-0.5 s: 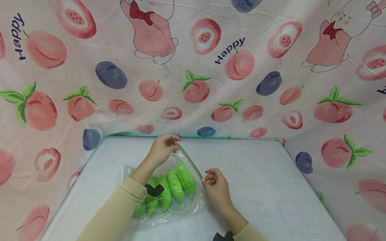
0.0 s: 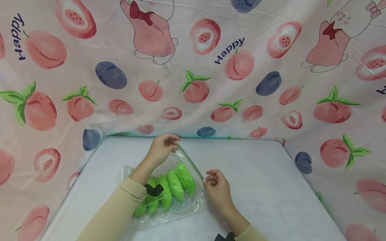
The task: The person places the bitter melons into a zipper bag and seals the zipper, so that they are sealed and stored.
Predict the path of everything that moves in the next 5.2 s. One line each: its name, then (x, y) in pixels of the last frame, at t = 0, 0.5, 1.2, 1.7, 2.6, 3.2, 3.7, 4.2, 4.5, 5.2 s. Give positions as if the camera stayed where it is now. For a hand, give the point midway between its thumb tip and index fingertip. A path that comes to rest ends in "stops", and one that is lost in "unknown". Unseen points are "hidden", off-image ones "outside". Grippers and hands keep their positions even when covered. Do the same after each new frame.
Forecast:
clear zipper bag of green bitter melons: (166, 189) (166, 188) (166, 187) (165, 187) (166, 189) (167, 190) (170, 193) (171, 194) stops
left hand: (181, 143) (180, 142) (179, 141) (176, 141) (177, 143) (183, 147) (188, 150) (190, 153) (187, 154) (179, 153)
right hand: (206, 178) (208, 179) (211, 182) (213, 184) (215, 187) (207, 174) (205, 167) (204, 166) (204, 167) (207, 169)

